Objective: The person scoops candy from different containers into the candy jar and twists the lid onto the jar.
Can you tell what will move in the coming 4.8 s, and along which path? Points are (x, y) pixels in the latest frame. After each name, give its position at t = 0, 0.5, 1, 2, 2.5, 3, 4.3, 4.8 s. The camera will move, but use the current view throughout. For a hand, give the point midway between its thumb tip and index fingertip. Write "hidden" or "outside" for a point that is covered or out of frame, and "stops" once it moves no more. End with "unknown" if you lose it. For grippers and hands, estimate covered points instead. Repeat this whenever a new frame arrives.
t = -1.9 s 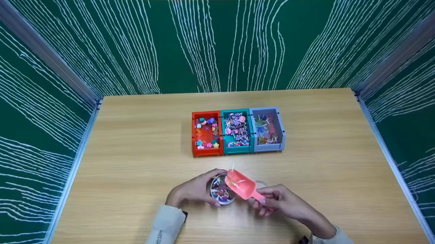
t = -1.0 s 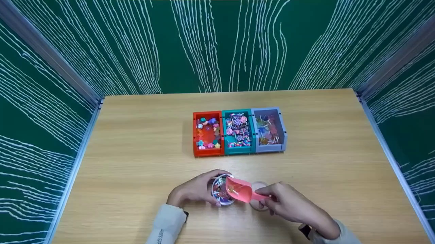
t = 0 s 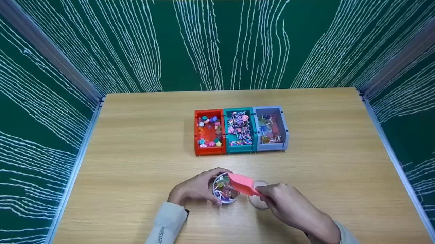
pink plastic scoop: (243, 184) (242, 187) (249, 169) (275, 137) (272, 134) (267, 133) stops
right hand: (267, 197) (265, 197) (269, 182) (285, 149) (280, 146) (276, 146) (282, 182) (261, 194)

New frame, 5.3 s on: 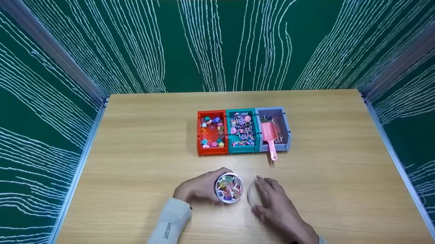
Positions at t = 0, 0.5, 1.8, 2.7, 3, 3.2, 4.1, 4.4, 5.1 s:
clear round candy jar: (229, 188) (235, 190) stops
clear round jar lid: (258, 194) (258, 190) (238, 190) stops
left hand: (238, 188) (245, 188) stops
right hand: (264, 190) (262, 186) (241, 190) stops

